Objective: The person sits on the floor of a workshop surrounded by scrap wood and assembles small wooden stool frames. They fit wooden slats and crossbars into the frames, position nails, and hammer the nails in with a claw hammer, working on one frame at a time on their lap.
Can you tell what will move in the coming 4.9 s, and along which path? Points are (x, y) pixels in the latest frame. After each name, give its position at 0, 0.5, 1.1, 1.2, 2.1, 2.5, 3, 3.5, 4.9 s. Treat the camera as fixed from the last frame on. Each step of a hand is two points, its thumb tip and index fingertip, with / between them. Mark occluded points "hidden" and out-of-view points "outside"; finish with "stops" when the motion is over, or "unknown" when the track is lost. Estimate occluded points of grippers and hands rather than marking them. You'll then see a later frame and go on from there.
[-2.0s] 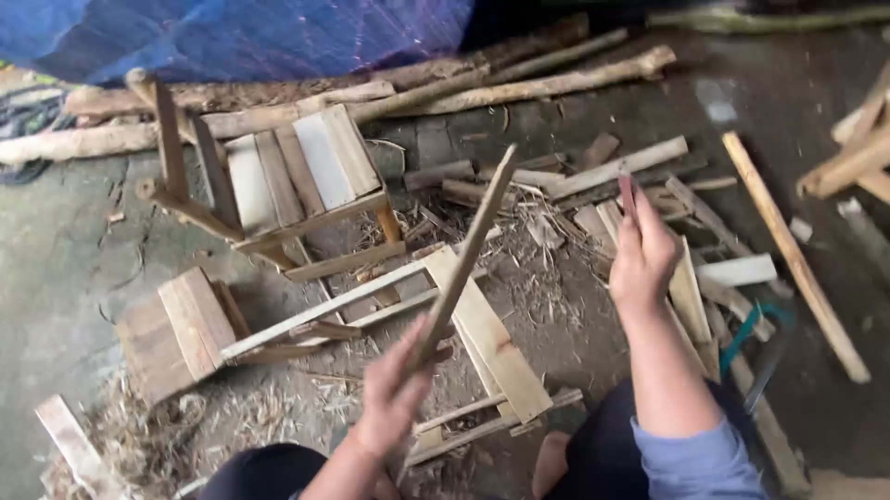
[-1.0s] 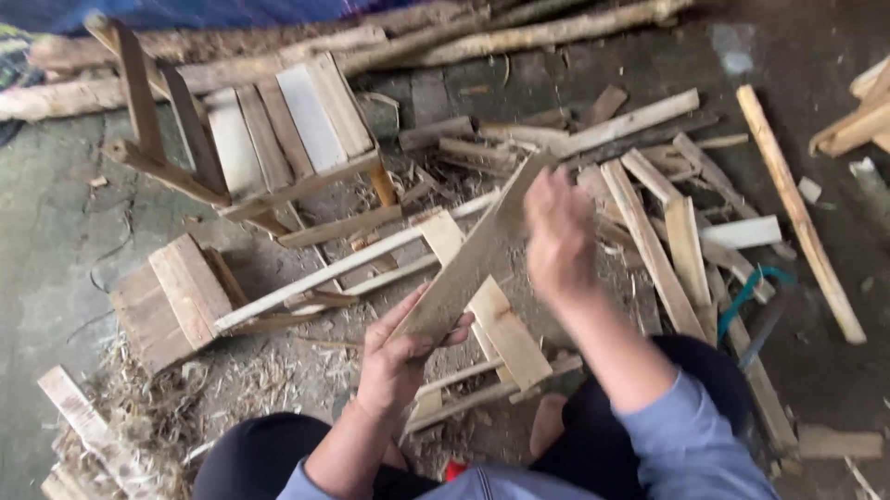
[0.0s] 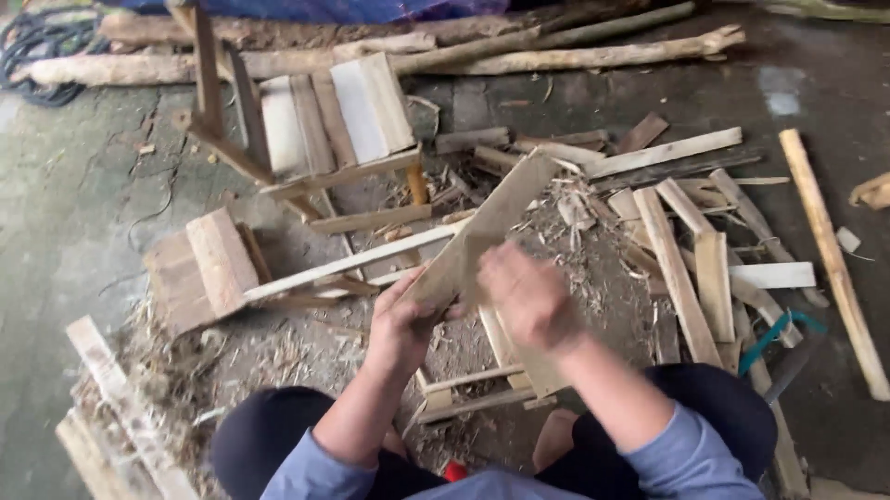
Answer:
flat wooden slat: (480, 233) (428, 311) (402, 305) (411, 292) (461, 339) (520, 272) (495, 301) (513, 285) (517, 307)
piece of reddish sandpaper: (480, 267) (540, 314) (434, 357) (439, 354) (515, 273) (478, 303) (562, 194) (563, 203) (539, 226)
left hand: (430, 310)/(435, 265) (347, 283)/(342, 274) (354, 261)/(362, 259) (405, 282)/(411, 268) (449, 357)/(488, 306) (471, 348)/(485, 315) (480, 354)/(491, 317) (479, 353)/(497, 318) (493, 383)/(512, 342)
right hand: (496, 284)/(472, 259) (535, 325)/(525, 330) (454, 374)/(435, 358) (460, 363)/(444, 347) (495, 290)/(517, 264) (462, 342)/(456, 285) (481, 247)/(462, 235) (523, 216)/(570, 149) (509, 237)/(532, 188)

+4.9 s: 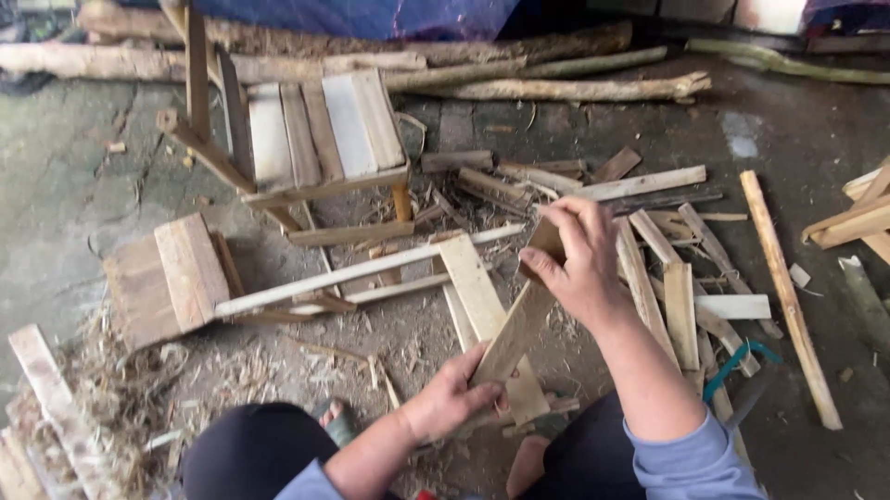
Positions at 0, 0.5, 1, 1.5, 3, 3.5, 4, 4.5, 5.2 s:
flat wooden slat: (517, 319) (510, 328) (530, 323) (517, 289) (495, 310) (487, 332) (505, 316) (550, 319) (511, 340)
piece of reddish sandpaper: (545, 243) (529, 266) (573, 223) (472, 343) (473, 323) (527, 275) (527, 285) (613, 253) (580, 238)
left hand: (493, 392)/(511, 353) (499, 388)/(511, 327) (501, 401)/(511, 333) (483, 374)/(500, 350) (488, 391)/(490, 363) (477, 397)/(486, 357) (487, 388)/(493, 372) (494, 403)/(494, 404) (485, 393)/(509, 396)
right hand: (518, 252)/(539, 208) (518, 243)/(515, 263) (590, 189)/(592, 202) (454, 306)/(468, 307) (480, 307)/(467, 284) (537, 251)/(549, 261) (528, 271)/(532, 278) (584, 235)/(572, 225) (576, 216)/(556, 211)

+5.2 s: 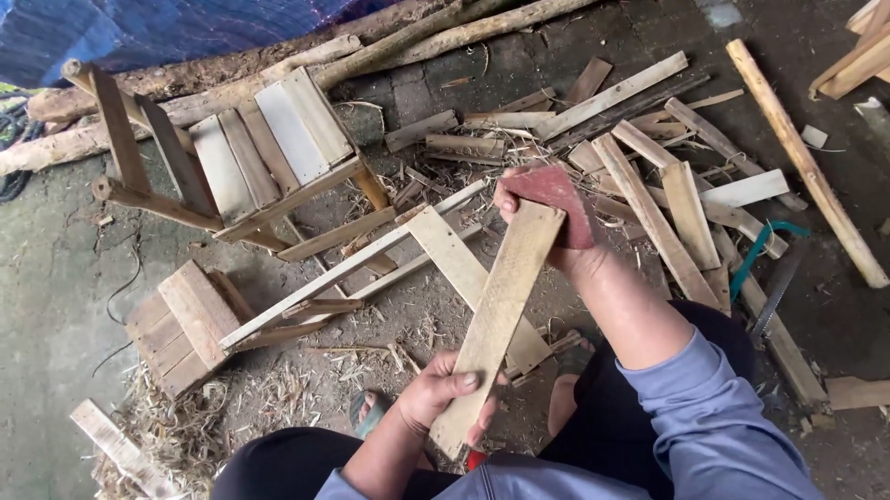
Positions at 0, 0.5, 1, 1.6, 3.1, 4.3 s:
flat wooden slat: (498, 322) (501, 323) (479, 324) (453, 267) (395, 306) (400, 306)
piece of reddish sandpaper: (549, 199) (475, 251) (492, 220) (542, 176) (571, 289) (571, 289)
left hand: (479, 383)/(504, 380) (468, 391)/(497, 397) (492, 380)/(491, 387) (411, 312)/(469, 311) (409, 319)/(414, 316) (419, 320)/(420, 322)
right hand: (542, 174)/(519, 173) (470, 274)/(464, 273) (482, 191)/(500, 194) (518, 164)/(503, 160) (614, 260)/(610, 247) (502, 282)/(491, 278)

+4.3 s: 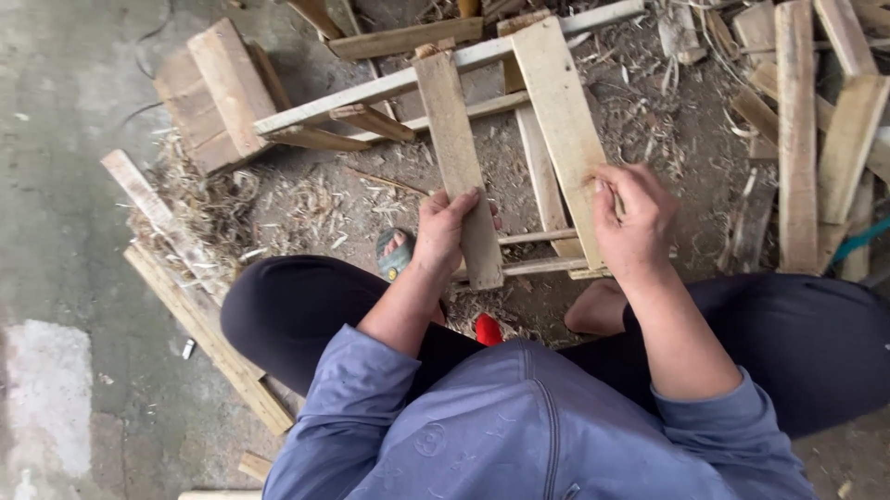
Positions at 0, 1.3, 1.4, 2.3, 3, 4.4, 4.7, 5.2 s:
flat wooden slat: (458, 167) (658, 104) (632, 129) (435, 168) (438, 161) (432, 159) (434, 158) (441, 162)
left hand: (475, 192)/(474, 194) (382, 208)/(391, 206) (422, 232)/(431, 222) (433, 286)/(447, 283) (441, 296)/(448, 270) (452, 222)/(453, 235) (451, 216)/(444, 230) (361, 209)/(361, 198)
right hand: (602, 182)/(592, 172) (625, 153)/(636, 134) (616, 146)/(628, 104) (422, 177)/(444, 123) (428, 167)/(445, 109) (429, 173)/(447, 123) (427, 201)/(437, 194) (453, 199)/(447, 187)

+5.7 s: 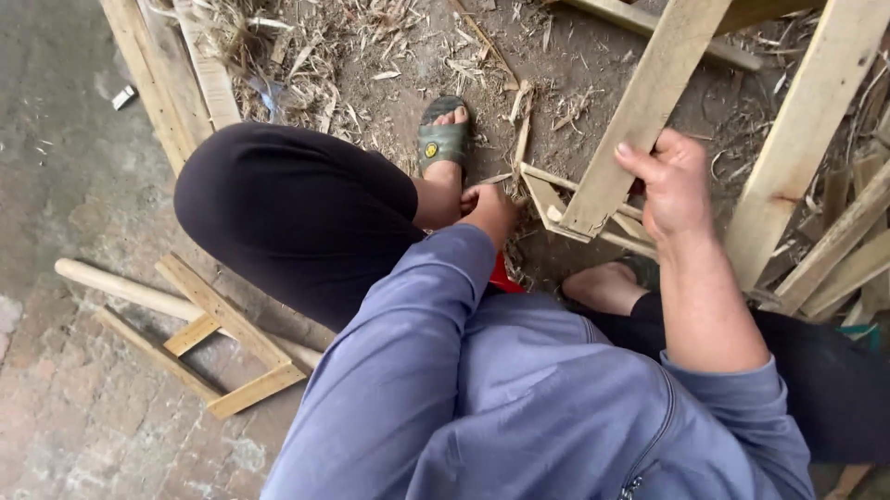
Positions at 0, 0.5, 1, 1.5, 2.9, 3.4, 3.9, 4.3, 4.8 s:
flat wooden slat: (654, 97) (664, 80) (666, 84) (649, 71) (637, 104) (662, 82) (687, 79) (678, 90) (685, 97)
short wooden block: (282, 317) (282, 317) (282, 317) (282, 317) (340, 266) (383, 41) (570, 165) (570, 205) (567, 209)
left hand: (488, 213)/(518, 197) (522, 138)/(527, 137) (519, 184)/(516, 177) (471, 82)/(433, 6) (330, 272)/(327, 271) (394, 47)/(400, 56) (562, 176)/(597, 128) (560, 218)/(598, 210) (567, 215)/(585, 208)
right hand: (620, 146)/(631, 135) (626, 143)/(638, 127) (634, 143)/(641, 133) (628, 136)/(625, 123) (644, 131)/(652, 132) (631, 171)/(631, 153) (641, 158)/(650, 146) (635, 157)/(645, 145) (643, 162)/(652, 148)

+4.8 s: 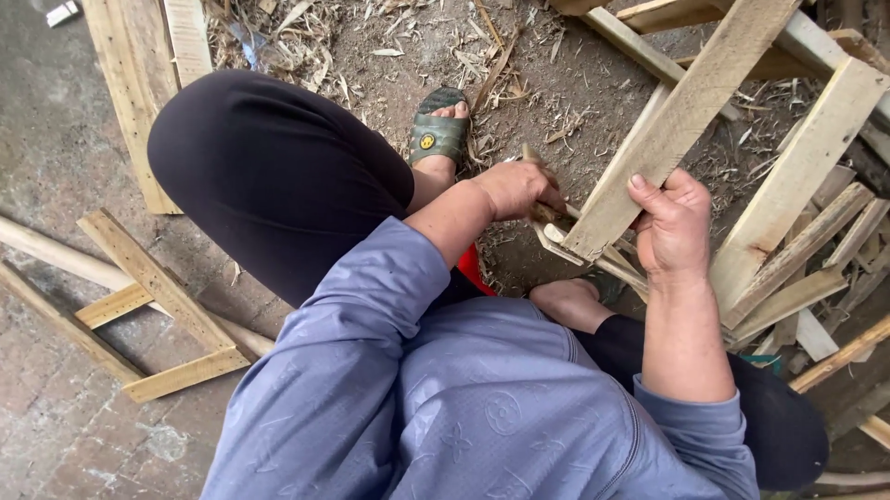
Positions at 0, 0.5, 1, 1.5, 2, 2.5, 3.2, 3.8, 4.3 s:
flat wooden slat: (681, 125) (678, 125) (677, 124) (684, 110) (807, 162) outside (828, 324) (839, 326) (819, 399)
unfinished wooden stool frame: (695, 146) (695, 146) (695, 146) (695, 146) (695, 146) (707, 127) (735, 137) (742, 134) (730, 122)
short wooden block: (549, 211) (544, 210) (547, 209) (563, 219) (462, 47) (456, 35) stops
left hand: (545, 218)/(564, 213) (544, 208)/(551, 217) (533, 207)/(554, 221) (550, 215)/(572, 227) (500, 110)/(506, 105) (516, 224)/(577, 176) (561, 233)/(579, 218) stops
right hand: (634, 177)/(642, 166) (636, 176)/(644, 163) (638, 178)/(642, 161) (628, 175)/(640, 173) (752, 213)/(775, 200) (848, 311)/outside (837, 315)/(867, 313) (844, 315)/(884, 320) (845, 391)/(827, 373)

